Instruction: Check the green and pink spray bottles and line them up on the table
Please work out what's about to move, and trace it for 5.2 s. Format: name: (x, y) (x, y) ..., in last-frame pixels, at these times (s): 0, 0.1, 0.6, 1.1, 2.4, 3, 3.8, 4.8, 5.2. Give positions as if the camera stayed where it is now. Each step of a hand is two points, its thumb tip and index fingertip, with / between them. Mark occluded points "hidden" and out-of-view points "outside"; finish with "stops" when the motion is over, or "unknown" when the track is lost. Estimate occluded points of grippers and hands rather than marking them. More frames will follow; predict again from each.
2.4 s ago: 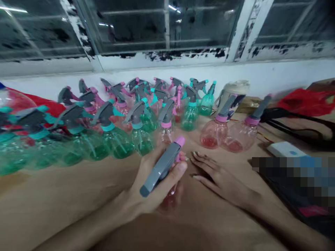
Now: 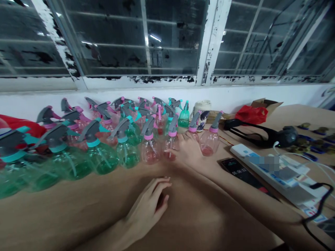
pink spray bottle with grey trigger head: (192, 131) (192, 131) (192, 135) (196, 143) (141, 188) (143, 184) (143, 183) (143, 183) (145, 181)
left hand: (164, 195)/(173, 189) (165, 194)/(173, 186) (175, 169)/(178, 164) (182, 168)/(184, 165) (150, 172)/(152, 170) (149, 174)/(154, 173) (152, 170)/(151, 174) (150, 170)/(154, 169) (152, 169)/(150, 173)
right hand: (166, 149)/(176, 137) (168, 149)/(177, 134) (189, 138)/(197, 128) (192, 145)/(198, 134) (166, 196)/(163, 178) (169, 202)/(164, 178) stops

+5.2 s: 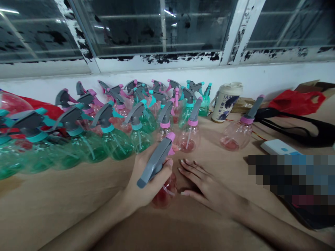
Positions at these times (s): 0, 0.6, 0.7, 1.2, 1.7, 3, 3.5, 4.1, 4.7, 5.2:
left hand: (169, 161)/(167, 165) (169, 160)/(171, 162) (168, 160)/(171, 162) (167, 163)/(168, 165) (166, 164)/(168, 168) (170, 160)/(173, 159) (169, 159)/(169, 163) (169, 162)/(168, 165) (171, 161)/(169, 165) (169, 160)/(164, 168)

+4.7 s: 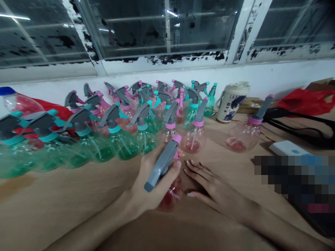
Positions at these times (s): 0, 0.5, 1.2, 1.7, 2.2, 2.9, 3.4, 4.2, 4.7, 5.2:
pink spray bottle with grey trigger head: (168, 180) (169, 180) (205, 179) (230, 160) (224, 132) (221, 131) stops
pink spray bottle with grey trigger head: (247, 130) (247, 130) (247, 130) (247, 130) (247, 130) (247, 128) (246, 127) (204, 181) (160, 193) (153, 186)
left hand: (178, 162)/(176, 166) (176, 161)/(172, 168) (229, 165)/(221, 151) (230, 179)/(216, 150) (193, 189)/(197, 183) (198, 182)/(200, 176) (204, 182)/(206, 177) (230, 180)/(218, 146) (169, 184)/(165, 161) (156, 168)/(157, 168)
right hand: (191, 195)/(184, 171) (191, 196)/(185, 170) (201, 212)/(202, 162) (228, 174)/(229, 154) (221, 136)/(228, 125) (259, 122)/(261, 122) (251, 113)/(248, 118) (206, 182)/(211, 182) (143, 218)/(151, 196) (187, 192)/(183, 172)

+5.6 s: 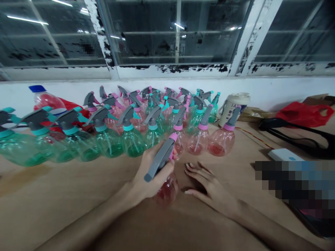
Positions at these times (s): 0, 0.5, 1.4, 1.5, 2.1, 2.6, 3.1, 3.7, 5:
left hand: (172, 160)/(174, 160) (176, 161)/(176, 152) (173, 163)/(173, 164) (174, 163)/(175, 161) stops

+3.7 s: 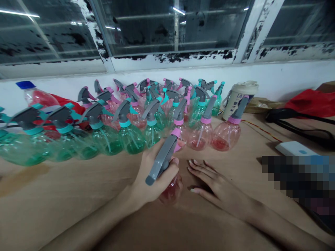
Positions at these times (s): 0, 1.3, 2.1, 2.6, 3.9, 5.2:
pink spray bottle with grey trigger head: (168, 174) (168, 173) (168, 173) hidden (199, 174) hidden
right hand: (194, 191)/(188, 168) (194, 191)/(188, 168) (194, 191)/(188, 169) (194, 191)/(188, 169) (198, 213)/(199, 160) unknown

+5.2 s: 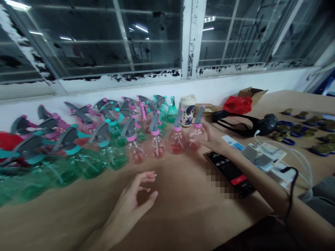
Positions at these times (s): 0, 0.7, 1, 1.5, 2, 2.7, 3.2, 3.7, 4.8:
green spray bottle with grey trigger head: outside outside outside outside outside (126, 199) (120, 201) (113, 197) hidden
left hand: (153, 190)/(154, 176) outside outside outside outside (131, 211)/(120, 188) (126, 181)/(127, 176) (121, 180)/(125, 178) unknown

